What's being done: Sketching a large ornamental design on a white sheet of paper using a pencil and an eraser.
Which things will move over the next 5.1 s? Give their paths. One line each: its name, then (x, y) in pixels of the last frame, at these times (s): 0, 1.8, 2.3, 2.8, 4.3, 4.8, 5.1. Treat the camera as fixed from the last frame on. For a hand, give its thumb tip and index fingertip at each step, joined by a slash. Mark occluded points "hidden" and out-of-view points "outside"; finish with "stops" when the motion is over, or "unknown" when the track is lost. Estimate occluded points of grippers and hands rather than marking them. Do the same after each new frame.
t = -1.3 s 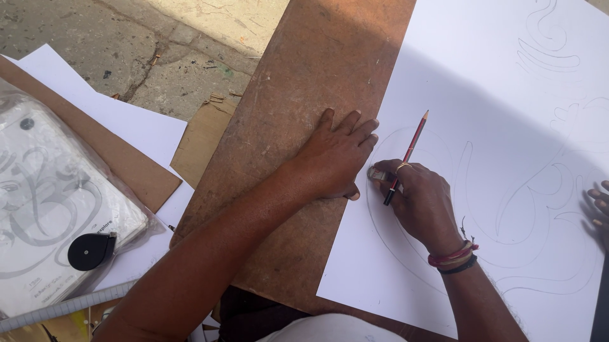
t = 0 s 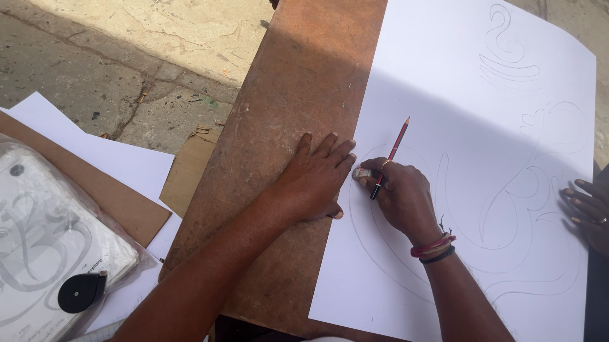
large white sheet with pencil sketch: (476, 166) (476, 166) (509, 144) (466, 134) (445, 124) (429, 134) (429, 134)
red pencil with black end: (390, 158) (545, 324) (551, 291) (559, 252) (562, 213) (409, 202) (404, 203)
small white eraser: (362, 173) (520, 297) (537, 266) (558, 226) (519, 204) (376, 211) (374, 216)
left hand: (335, 219)/(349, 156) (334, 223)/(346, 160) (333, 226)/(339, 162) (339, 231)/(317, 169) (333, 230)/(334, 184) (335, 251)/(335, 211) (343, 259)/(335, 202)
right hand: (367, 178)/(364, 167) (525, 297)/(517, 291) unknown

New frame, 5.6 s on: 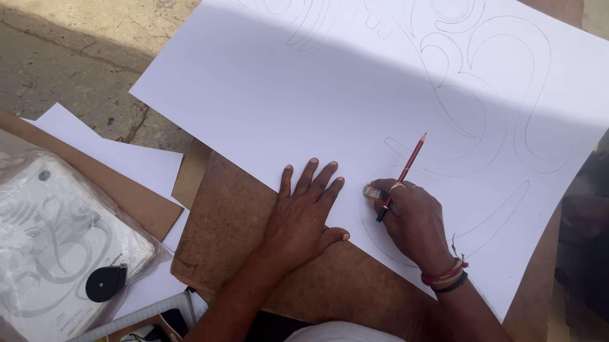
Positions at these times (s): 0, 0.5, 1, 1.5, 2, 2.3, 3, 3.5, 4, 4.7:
red pencil with black end: (402, 177) (391, 192) (410, 169) (396, 181) (409, 169) (447, 160) (430, 155) (406, 166) (457, 198) (512, 233)
small white eraser: (373, 192) (364, 208) (379, 181) (368, 196) (377, 182) (412, 166) (397, 166) (377, 180) (420, 202) (476, 220)
left hand: (345, 240)/(337, 180) (343, 241)/(333, 183) (345, 240)/(335, 183) (346, 239)/(335, 181) (348, 239)/(336, 180) (349, 237)/(338, 179) (350, 236)/(340, 177) (350, 236)/(340, 177) (354, 237)/(341, 180) (398, 280)/(408, 240)
right hand: (371, 198)/(376, 189) (375, 219)/(367, 202) (378, 186)/(382, 176) (370, 202)/(370, 192) (378, 188)/(380, 178) (409, 168)/(415, 160) (395, 169)/(401, 161) (376, 185)/(379, 175) (421, 211)/(425, 197) (474, 229)/(482, 218)

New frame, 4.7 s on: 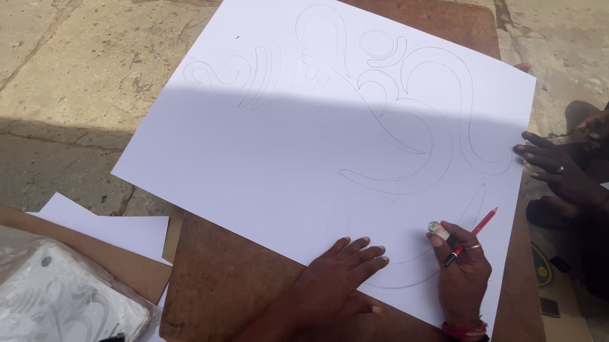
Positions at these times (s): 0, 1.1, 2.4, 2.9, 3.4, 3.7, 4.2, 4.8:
large white sheet with pencil sketch: (338, 143) (338, 143) (312, 150) (290, 173) (297, 151) (292, 156) (282, 160) (282, 160)
red pencil with black end: (471, 237) hidden (514, 228) (442, 204) (535, 221) (560, 175) (428, 164) (420, 159)
small white eraser: (438, 230) (155, 292) hidden hidden hidden hidden hidden hidden
left hand: (372, 300)/(377, 259) (157, 291)/(157, 287) (121, 271)/(134, 258) (108, 265)/(118, 251) (299, 266)/(295, 229) (322, 288)/(298, 235) (330, 289)/(301, 234) (328, 288)/(302, 231)
right hand: (437, 239)/(443, 226) (393, 249)/(392, 232) (473, 246)/(473, 235) (464, 209)/(451, 186) (512, 220)/(520, 212) (518, 180)/(529, 168) (425, 159)/(424, 159) (415, 156)/(411, 153)

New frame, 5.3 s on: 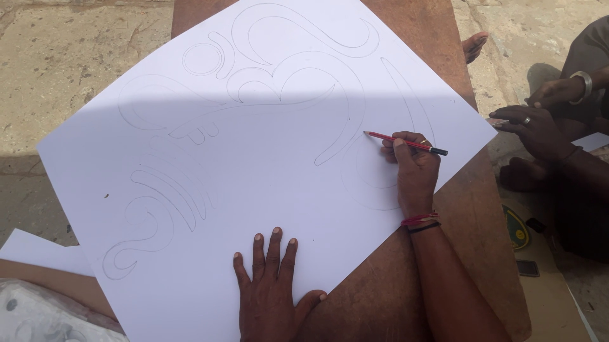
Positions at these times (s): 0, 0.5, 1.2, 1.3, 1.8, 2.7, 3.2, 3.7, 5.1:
red pencil with black end: (405, 143) (403, 145) (397, 149) (395, 150) (392, 153) (386, 159) (385, 163) (386, 170) (410, 161)
right hand: (398, 140)/(393, 137) (396, 142)/(390, 140) (389, 147)/(383, 146) (388, 148)/(382, 147) (385, 152)/(379, 150) (378, 158)/(372, 157) (378, 163)/(370, 162) (380, 171)/(373, 170) (405, 158)/(397, 158)

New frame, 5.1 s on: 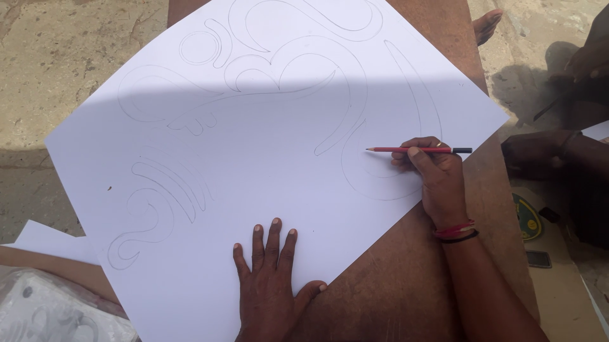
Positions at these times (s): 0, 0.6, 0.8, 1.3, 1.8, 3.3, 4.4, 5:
large white sheet with pencil sketch: (262, 154) (262, 154) (262, 154) (262, 154) (262, 154) (262, 154) (257, 151) (284, 105)
red pencil with black end: (419, 150) (410, 123) (410, 124) (412, 128) (411, 134) (413, 161) (493, 90) (525, 197)
left hand: (325, 286)/(291, 226) (324, 285)/(289, 225) (324, 284)/(290, 226) (324, 284)/(290, 224) (325, 282)/(291, 226) (326, 282)/(292, 226) (326, 282)/(300, 226) (230, 231)/(248, 188)
right hand: (412, 148)/(404, 147) (403, 122)/(398, 120) (403, 122)/(398, 120) (404, 126)/(399, 124) (403, 133)/(396, 130) (406, 160)/(399, 158) (477, 94)/(482, 83) (499, 210)/(500, 190)

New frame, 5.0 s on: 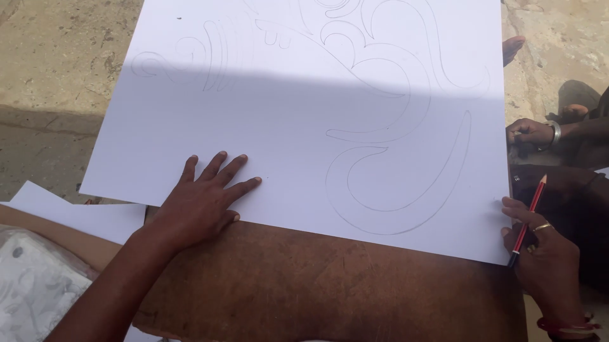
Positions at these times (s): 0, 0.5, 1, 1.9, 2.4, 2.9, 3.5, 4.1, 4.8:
large white sheet with pencil sketch: (309, 100) (407, 120) (431, 126) (436, 134) stops
red pencil with black end: (528, 220) (433, 274) (390, 189) (373, 182) (371, 184) (375, 182) (375, 183) (378, 187) (375, 174)
left hand: (236, 218)/(259, 178) (258, 139)/(233, 104) (293, 119)/(283, 75) (293, 153)/(306, 89) (294, 152)/(307, 89) (294, 152)/(308, 88) stops
right hand: (501, 230)/(504, 211) (412, 283)/(411, 265) (388, 184)/(375, 176) (371, 181)/(362, 179) (370, 183)/(362, 181) (373, 180)/(363, 181) (372, 183)/(364, 186) (374, 187)/(367, 192) (371, 174)/(362, 179)

